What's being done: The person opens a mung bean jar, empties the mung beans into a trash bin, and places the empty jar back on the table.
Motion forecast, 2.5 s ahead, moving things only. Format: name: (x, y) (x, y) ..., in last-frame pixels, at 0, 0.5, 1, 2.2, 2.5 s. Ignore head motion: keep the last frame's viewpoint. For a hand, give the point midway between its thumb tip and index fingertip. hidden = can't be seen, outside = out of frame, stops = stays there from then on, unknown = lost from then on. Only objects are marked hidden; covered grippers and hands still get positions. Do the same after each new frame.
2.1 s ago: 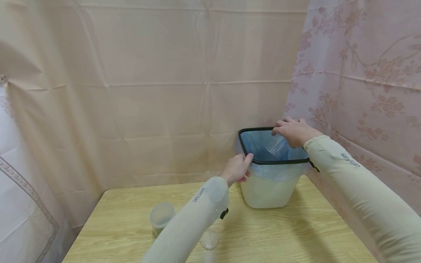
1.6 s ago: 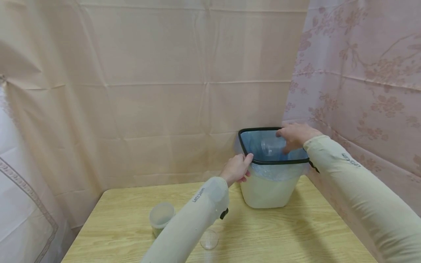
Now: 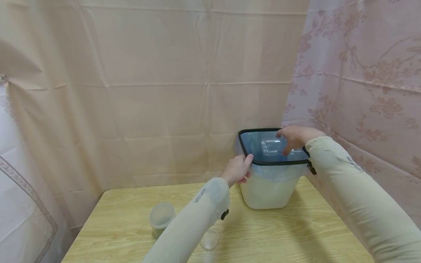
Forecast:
right hand: (280, 146) (278, 146) (274, 146) (271, 143) (273, 142)

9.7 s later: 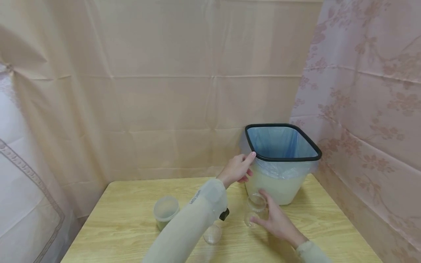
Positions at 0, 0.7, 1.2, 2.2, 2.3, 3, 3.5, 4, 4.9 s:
left hand: (255, 160) (236, 170) (214, 182) (172, 205) (169, 207) (158, 216) (163, 216) (163, 215) (168, 214)
right hand: (255, 203) (251, 194) (240, 193) (215, 201) (212, 202) (196, 207) (185, 206) (181, 212) (181, 214)

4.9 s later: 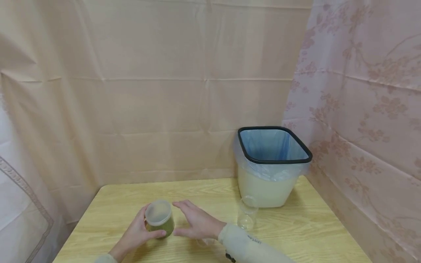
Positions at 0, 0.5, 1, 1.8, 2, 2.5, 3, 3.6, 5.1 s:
wide clear jar of mung beans: (160, 220) (160, 220) (162, 216) (171, 210) (173, 210) (176, 211) (179, 212) (180, 216) (182, 219)
frosted plastic jar lid: (159, 212) (158, 212) (162, 210) (175, 204) (178, 204) (182, 204) (185, 206) (187, 209) (190, 213)
left hand: (161, 217) (162, 218) (165, 214) (172, 210) (174, 209) (178, 211) (180, 213) (180, 216) (185, 219)
right hand: (173, 217) (171, 216) (168, 213) (173, 202) (174, 202) (177, 204) (179, 204) (182, 208) (185, 210)

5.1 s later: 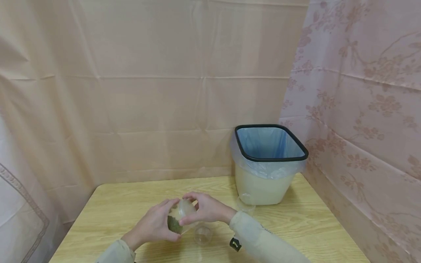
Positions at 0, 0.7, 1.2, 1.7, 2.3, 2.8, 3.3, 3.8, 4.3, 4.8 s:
right hand: (182, 209) (181, 217) (184, 200) (184, 212) (186, 216) (186, 212) (186, 209) (186, 212) (188, 216) (188, 207)

